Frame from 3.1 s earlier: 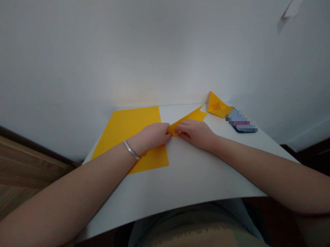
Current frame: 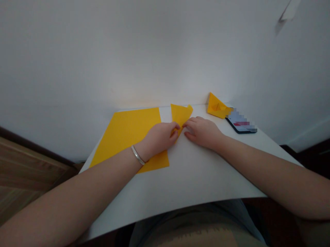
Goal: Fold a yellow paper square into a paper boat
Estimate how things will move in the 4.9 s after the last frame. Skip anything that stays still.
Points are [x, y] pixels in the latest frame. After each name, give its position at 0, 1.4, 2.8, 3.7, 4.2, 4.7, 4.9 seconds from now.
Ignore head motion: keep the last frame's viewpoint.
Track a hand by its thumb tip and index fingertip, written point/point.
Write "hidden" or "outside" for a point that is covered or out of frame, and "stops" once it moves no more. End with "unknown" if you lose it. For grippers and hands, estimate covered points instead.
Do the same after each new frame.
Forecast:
partly folded yellow paper: [181, 117] [166, 124] stops
left hand: [175, 131]/[178, 128] [180, 136]/[183, 133] [180, 136]/[182, 135] [182, 135]/[184, 130] [181, 136]/[185, 137] [180, 136]/[185, 136] [178, 138]/[185, 136]
right hand: [186, 132]/[184, 128] [188, 135]/[186, 134] [186, 135]/[189, 135] [188, 136]/[191, 137] [192, 135]/[193, 136] [189, 134]/[187, 137] [190, 135]/[188, 137]

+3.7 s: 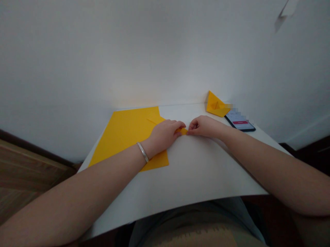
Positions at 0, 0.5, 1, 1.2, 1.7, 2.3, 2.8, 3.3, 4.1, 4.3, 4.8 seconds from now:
partly folded yellow paper: [166, 123] [165, 123] [165, 122] [165, 123] [165, 122] [165, 123] [177, 128] [186, 129] stops
left hand: [182, 133]/[184, 128] [181, 134]/[185, 135] [180, 134]/[185, 134] [178, 136]/[184, 134] [176, 137]/[180, 136] [173, 136]/[179, 134] [173, 130]/[176, 127] [167, 128]/[169, 127] [175, 133]/[178, 130] [175, 135]/[179, 131] [179, 141]/[179, 128]
right hand: [188, 134]/[191, 135] [192, 133]/[193, 134] [189, 132]/[187, 135] [190, 133]/[187, 135] [191, 132]/[191, 135] [195, 131]/[194, 134] [187, 130]/[184, 132] [199, 120]/[197, 122] [191, 138]/[183, 127] [191, 138]/[183, 128] [194, 113]/[190, 106]

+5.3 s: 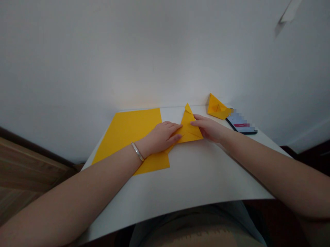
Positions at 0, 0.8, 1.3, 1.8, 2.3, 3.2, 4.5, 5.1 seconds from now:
partly folded yellow paper: [188, 129] [188, 121] [189, 119] [185, 116] [186, 133] [182, 134] [184, 132] [180, 131]
left hand: [181, 135]/[183, 128] [177, 127]/[180, 111] [180, 126]/[183, 117] [168, 118]/[167, 120] [177, 133]/[179, 133] [186, 145]/[185, 133] [183, 136]/[175, 137] [179, 137]/[174, 138]
right hand: [189, 126]/[180, 120] [196, 116]/[186, 109] [200, 114]/[189, 106] [196, 117]/[191, 105] [193, 133]/[182, 132] [190, 137]/[184, 133] [192, 131]/[192, 131] [193, 143]/[192, 138]

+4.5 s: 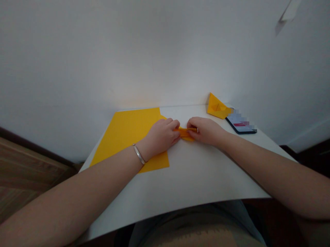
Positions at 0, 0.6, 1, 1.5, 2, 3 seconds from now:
left hand: [181, 136]/[173, 137] [177, 137]/[172, 138] [179, 139]/[178, 138] [178, 139]/[176, 139] [179, 142]/[181, 140] [180, 142]/[184, 139]
right hand: [190, 131]/[190, 131] [191, 143]/[191, 137] [187, 137]/[188, 136] [187, 135]/[190, 136] [188, 135]/[189, 133] [193, 133]/[196, 135]

